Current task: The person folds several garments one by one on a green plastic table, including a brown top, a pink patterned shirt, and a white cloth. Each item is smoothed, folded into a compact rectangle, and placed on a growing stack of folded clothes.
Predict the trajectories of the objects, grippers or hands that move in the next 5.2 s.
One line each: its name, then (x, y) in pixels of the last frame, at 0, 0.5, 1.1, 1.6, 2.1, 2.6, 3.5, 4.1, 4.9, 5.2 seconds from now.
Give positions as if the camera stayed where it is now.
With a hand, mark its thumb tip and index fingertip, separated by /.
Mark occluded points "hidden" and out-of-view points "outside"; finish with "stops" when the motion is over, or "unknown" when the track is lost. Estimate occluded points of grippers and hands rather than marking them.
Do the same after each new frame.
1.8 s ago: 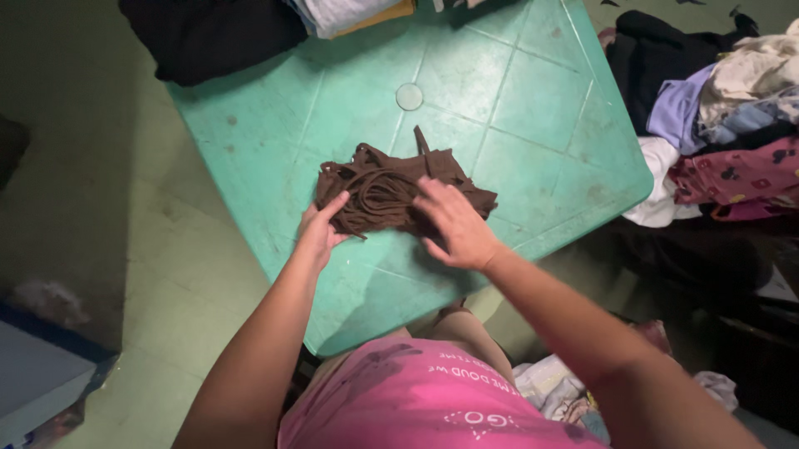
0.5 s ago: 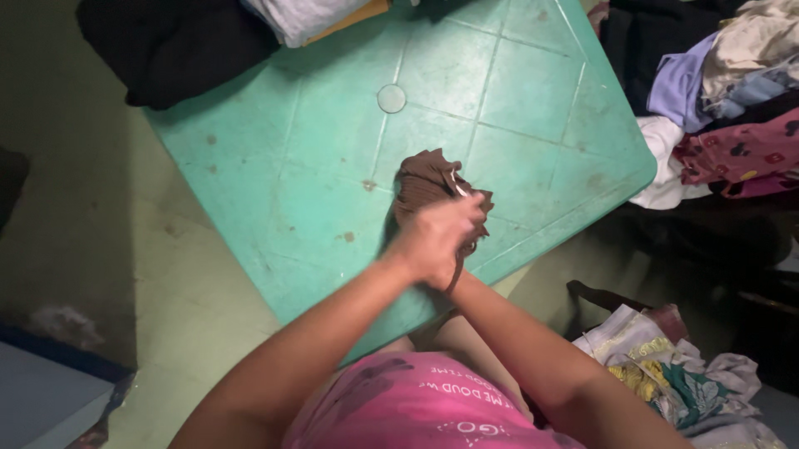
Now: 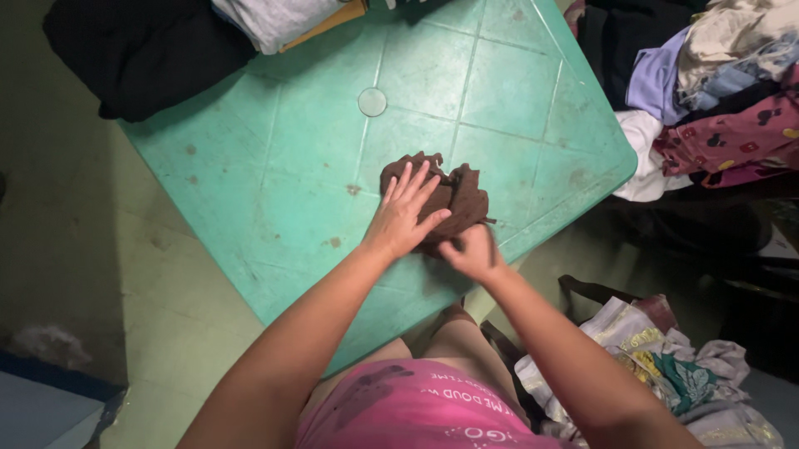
brown strappy top: (439, 200) (440, 204) (436, 196) (418, 168) outside outside outside outside outside outside
left hand: (449, 216)/(437, 175) (451, 242)/(441, 179) (418, 213)/(412, 203) (382, 174)/(404, 156) (497, 14)/outside outside outside outside (506, 48)/(493, 0) (533, 144)/(523, 112)
right hand: (445, 246)/(438, 230) (461, 202)/(492, 198) (471, 169)/(454, 173) (451, 110)/(436, 119) outside outside outside outside (613, 9)/outside (608, 124)/(610, 94)

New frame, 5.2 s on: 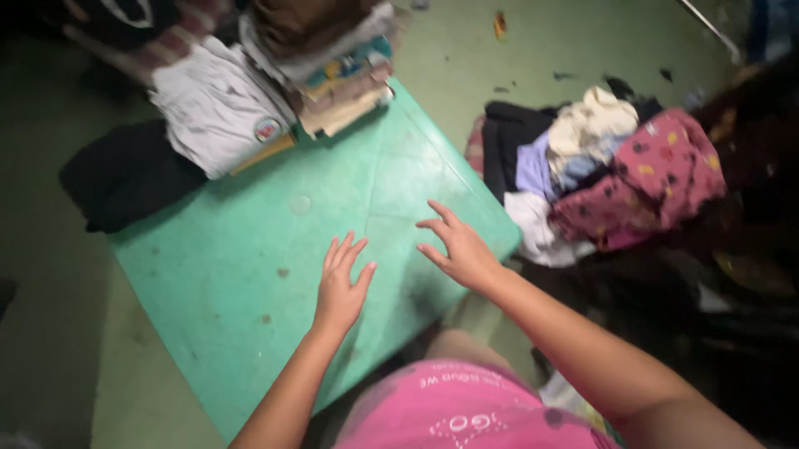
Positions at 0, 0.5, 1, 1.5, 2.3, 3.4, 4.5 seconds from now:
pink Mickey-patterned shirt: (649, 177) (649, 177) (637, 182) (635, 155) (456, 248) (379, 280) (282, 308)
left hand: (373, 267)/(364, 243) (465, 278)/(463, 260) (568, 269)/(562, 253) (666, 236)/(621, 193) (440, 218)/(437, 212) (339, 283)/(300, 246) (97, 322)/(103, 315)
right hand: (421, 249)/(420, 227) (538, 253)/(545, 235) (639, 226)/(649, 219) outside (510, 200)/(482, 176) (362, 236)/(369, 249) (433, 280)/(426, 279)

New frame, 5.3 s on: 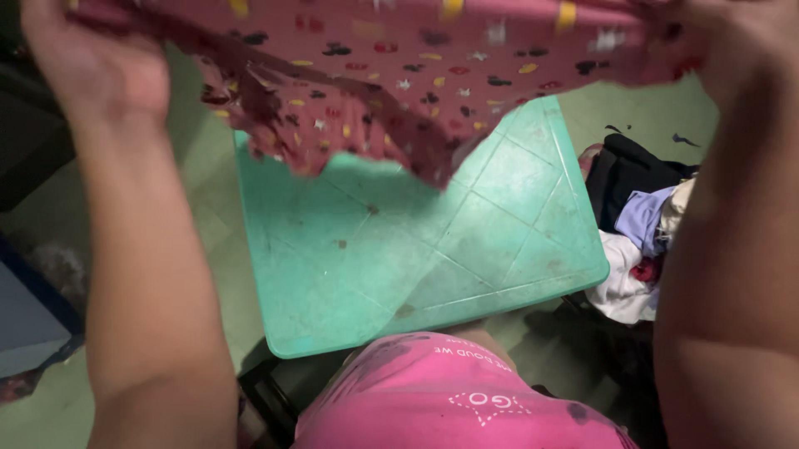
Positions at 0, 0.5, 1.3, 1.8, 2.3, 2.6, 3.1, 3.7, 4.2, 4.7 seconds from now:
pink Mickey-patterned shirt: (399, 75) (402, 183) (394, 197) (382, 197) (410, 135) (410, 68) (409, 208) (397, 202) (389, 191) (392, 210)
left hand: outside (294, 257)/(297, 260) (299, 269)/(304, 274) (213, 197)/(223, 195) (219, 109)/(226, 107) (183, 84)/(185, 92) (303, 271)/(292, 274) (405, 264)/(402, 232) (303, 239)/(287, 214) (300, 177)/(289, 166)
right hand: (669, 16)/(661, 11) (534, 224)/(528, 230) (532, 215)/(522, 214) (554, 188)/(545, 191) (616, 73)/(597, 67) (676, 51)/(672, 56) (533, 252)/(534, 257) (408, 264)/(408, 228) (455, 224)/(467, 201) (374, 191)/(384, 187)

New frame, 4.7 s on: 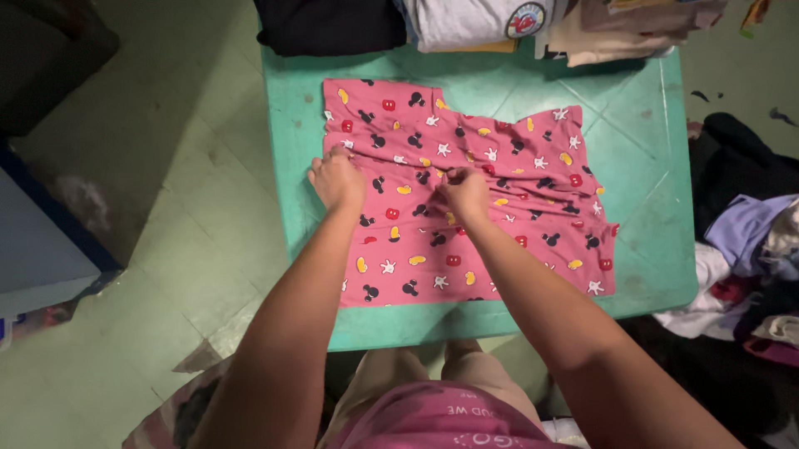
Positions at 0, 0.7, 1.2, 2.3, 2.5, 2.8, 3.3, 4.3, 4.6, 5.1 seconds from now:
pink Mickey-patterned shirt: (462, 206) (465, 198) (464, 192) (473, 186) (472, 226) (462, 235) (462, 245) (463, 240) (478, 237) (476, 238)
left hand: (357, 167)/(344, 155) (359, 241)/(361, 235) (343, 197)/(338, 185) (346, 123)/(345, 119) (353, 225)/(349, 225) (348, 246)/(344, 249) (355, 262)/(340, 272) (333, 212)/(325, 212) (371, 226)/(361, 207) (440, 261)/(433, 218)
right hand: (440, 182)/(450, 177) (452, 231)/(453, 222) (531, 184)/(522, 172) (621, 164)/(631, 154) (604, 243)/(605, 235) (601, 249)/(599, 240) (566, 253)/(567, 239) (448, 235)/(457, 232) (435, 244)/(449, 209) (550, 216)/(571, 182)

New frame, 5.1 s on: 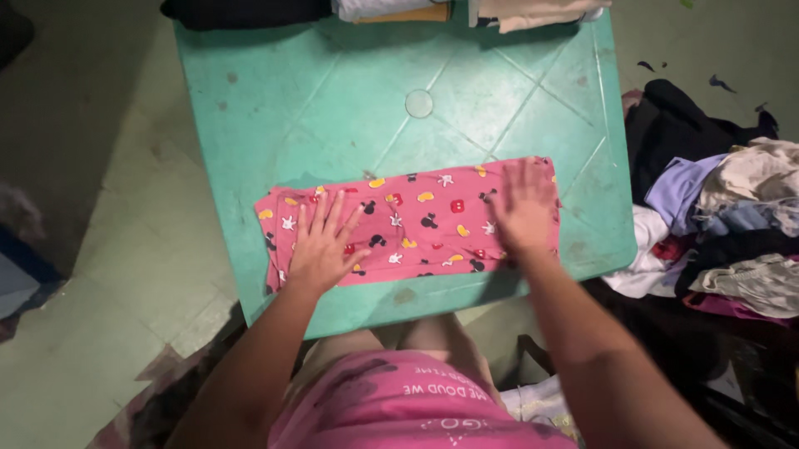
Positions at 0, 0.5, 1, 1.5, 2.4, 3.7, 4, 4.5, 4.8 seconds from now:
pink Mickey-patterned shirt: (409, 224) (410, 224) (380, 232) (377, 233) (398, 224) (430, 165) (484, 146) outside outside
left hand: (370, 251)/(360, 205) (424, 292)/(430, 247) (418, 235)/(416, 226) (371, 232)/(373, 214) (335, 190)/(327, 176) (408, 165)/(412, 128) (472, 143)/(466, 101) outside outside
right hand: (488, 198)/(509, 161) (523, 223)/(538, 219) (433, 285)/(434, 235) (403, 289)/(398, 241) (330, 289)/(332, 264) (525, 186)/(451, 200) (577, 147)/(554, 141) outside outside

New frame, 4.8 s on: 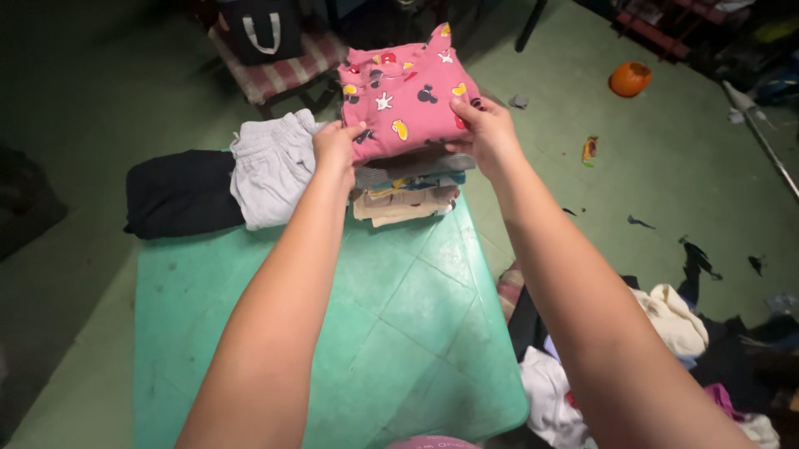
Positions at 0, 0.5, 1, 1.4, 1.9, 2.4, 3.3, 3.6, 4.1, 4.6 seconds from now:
pink Mickey-patterned shirt: (406, 100) (405, 95) (404, 85) (382, 125) (382, 125) (382, 125) hidden hidden hidden hidden
off-white cloth: (758, 432) (758, 432) (758, 432) (758, 432) (758, 432) (758, 432) outside outside (451, 374) (408, 376)
left hand: (365, 118)/(364, 113) (357, 109)/(348, 105) (328, 114)/(311, 116) (364, 253)/(351, 240) (418, 415)/(417, 402) (450, 437)/(452, 427) outside outside (250, 373)/(245, 372) (362, 398)/(358, 360)
right hand: (453, 98)/(453, 102) (455, 92)/(461, 99) (481, 82)/(486, 89) (460, 216)/(454, 216) (445, 379)/(446, 372) (549, 430)/(550, 421) outside/(725, 433) outside (597, 361)/(601, 365) (446, 355)/(480, 310)

